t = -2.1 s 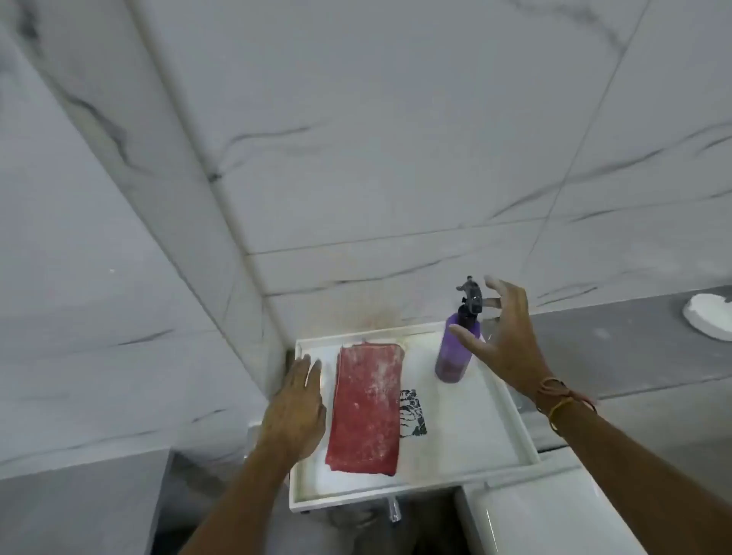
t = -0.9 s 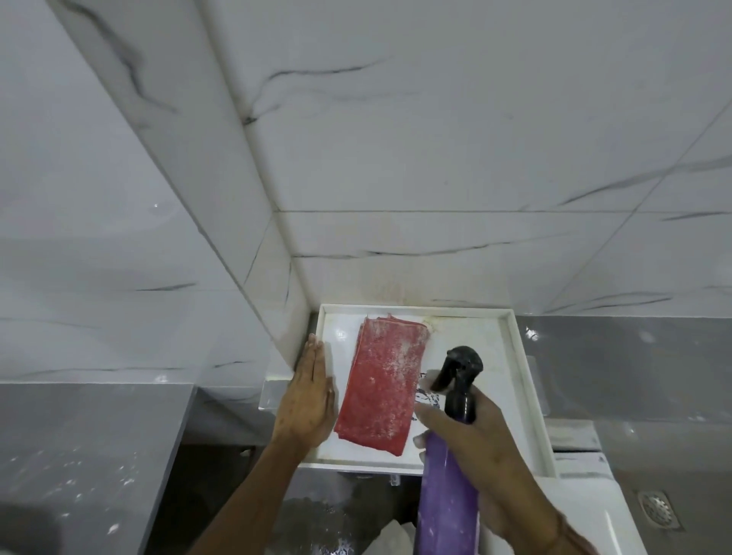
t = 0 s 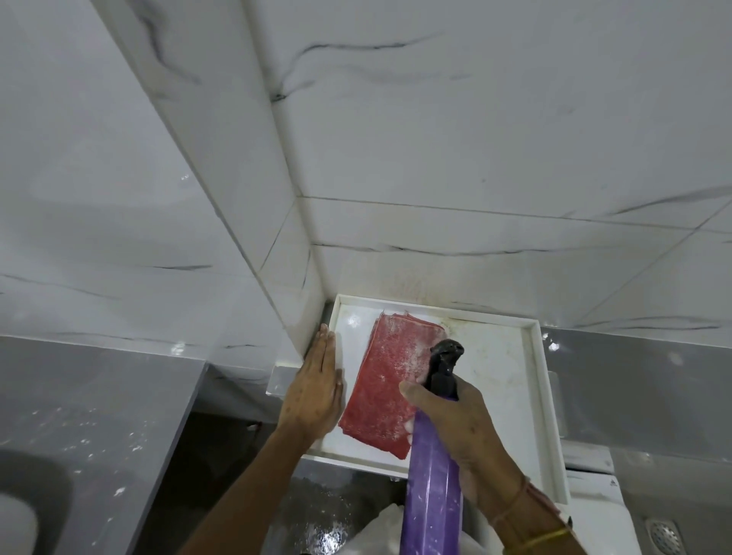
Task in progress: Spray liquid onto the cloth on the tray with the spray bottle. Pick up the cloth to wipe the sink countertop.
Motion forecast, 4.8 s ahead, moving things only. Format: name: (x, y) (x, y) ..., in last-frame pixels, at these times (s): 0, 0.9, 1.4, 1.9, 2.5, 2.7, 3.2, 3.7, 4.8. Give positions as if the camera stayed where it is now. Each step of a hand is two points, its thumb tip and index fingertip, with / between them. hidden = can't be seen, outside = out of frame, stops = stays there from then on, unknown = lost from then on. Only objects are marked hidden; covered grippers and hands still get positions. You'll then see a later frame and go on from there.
purple spray bottle: (435, 463) (437, 462) (439, 461) (444, 466) (520, 341) (521, 327) (519, 335) (519, 335) hidden
red cloth: (390, 382) (390, 382) (390, 382) (390, 382) (390, 382) (390, 382) (406, 382) (411, 414) (84, 406)
left hand: (343, 367)/(328, 330) (344, 368)/(328, 330) (344, 369)/(328, 330) (343, 369)/(328, 331) (368, 358)/(353, 349) (382, 362)/(356, 360) (417, 369)/(386, 366) (438, 390)/(419, 379) outside
right hand: (398, 384)/(410, 387) (408, 378)/(415, 387) (410, 380)/(415, 386) (417, 377)/(419, 389) (526, 284)/(544, 275) (518, 278)/(559, 255) (494, 317)/(555, 302) (447, 387)/(418, 387) (66, 376)/(68, 352)

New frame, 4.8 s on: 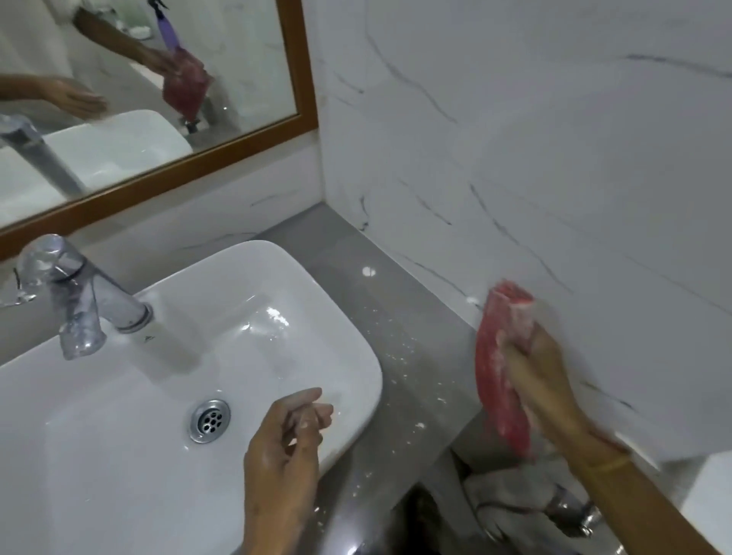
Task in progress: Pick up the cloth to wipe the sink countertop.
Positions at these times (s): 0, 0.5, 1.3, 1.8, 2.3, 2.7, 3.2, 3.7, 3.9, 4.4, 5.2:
red cloth: (503, 366) (392, 320) (386, 319) (413, 356) (454, 377) (476, 388) (397, 449) (409, 445) (407, 459) outside outside
left hand: (304, 412)/(324, 396) (329, 276)/(292, 269) (327, 281)/(295, 267) (351, 303)/(308, 277) (346, 308)/(305, 282) (345, 307)/(306, 281) (343, 406)/(337, 370) (416, 454)/(380, 423) (436, 471)/(394, 432) outside outside
right hand: (501, 332)/(501, 310) (356, 319)/(361, 285) (355, 312)/(356, 282) (374, 355)/(383, 313) (421, 370)/(429, 328) (457, 391)/(458, 358) (362, 478)/(372, 426) (422, 415)/(417, 391) (358, 409)/(357, 372) (292, 440)/(302, 409) outside

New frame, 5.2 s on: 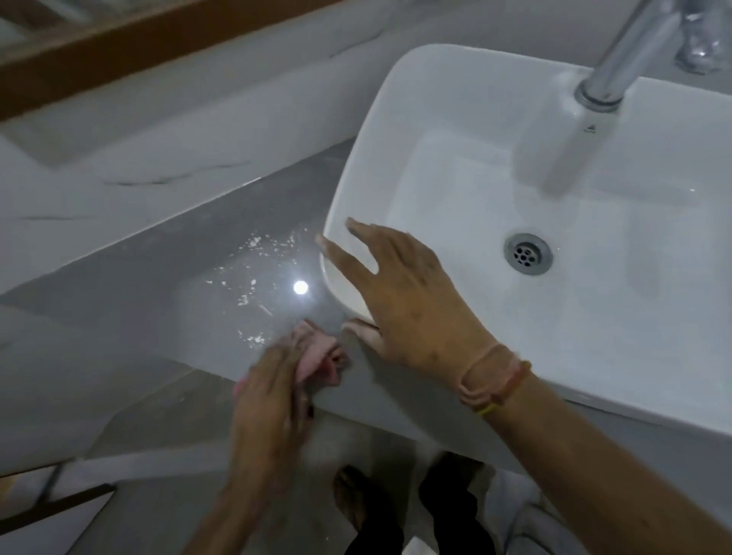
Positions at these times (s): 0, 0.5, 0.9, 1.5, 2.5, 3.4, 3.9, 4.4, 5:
red cloth: (297, 368) (197, 310) (198, 312) (224, 325) (206, 257) (281, 306) (250, 309) (179, 266) (201, 247)
left hand: (302, 379)/(300, 344) (232, 280)/(228, 253) (206, 314)/(203, 286) (237, 331)/(232, 303) (219, 235)/(200, 202) (325, 303)/(335, 257) (272, 301)/(267, 246) (210, 237)/(226, 222) (235, 229)/(236, 199)

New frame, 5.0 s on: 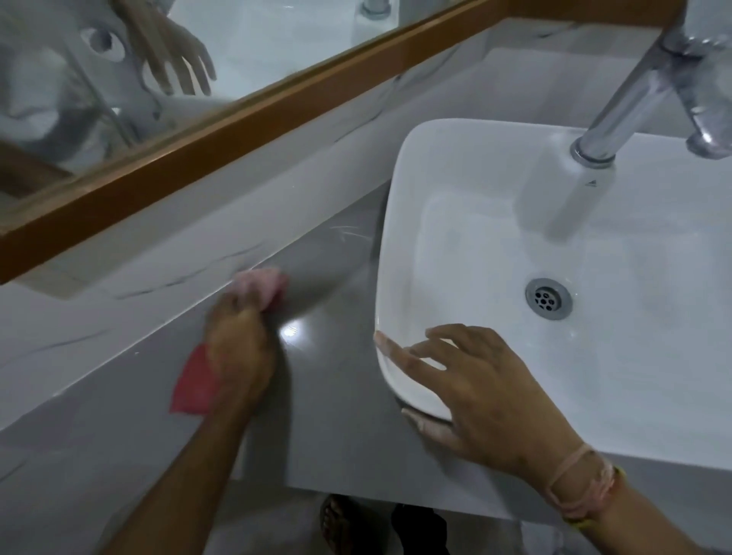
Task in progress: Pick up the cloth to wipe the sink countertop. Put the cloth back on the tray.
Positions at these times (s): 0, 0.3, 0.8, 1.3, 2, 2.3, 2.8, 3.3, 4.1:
red cloth: (226, 343) (240, 383) (295, 373) (304, 386) (307, 387) (257, 416) outside outside outside
left hand: (259, 318)/(254, 286) (263, 374)/(271, 334) (321, 352)/(311, 309) (301, 342)/(291, 357) (288, 382)/(294, 359) (226, 366)/(237, 353) (358, 543)/(376, 456) outside outside
right hand: (408, 413)/(385, 332) (399, 429)/(385, 334) (398, 428)/(390, 328) (410, 541)/(407, 471) (304, 480)/(344, 388) (259, 498)/(293, 429) outside outside outside

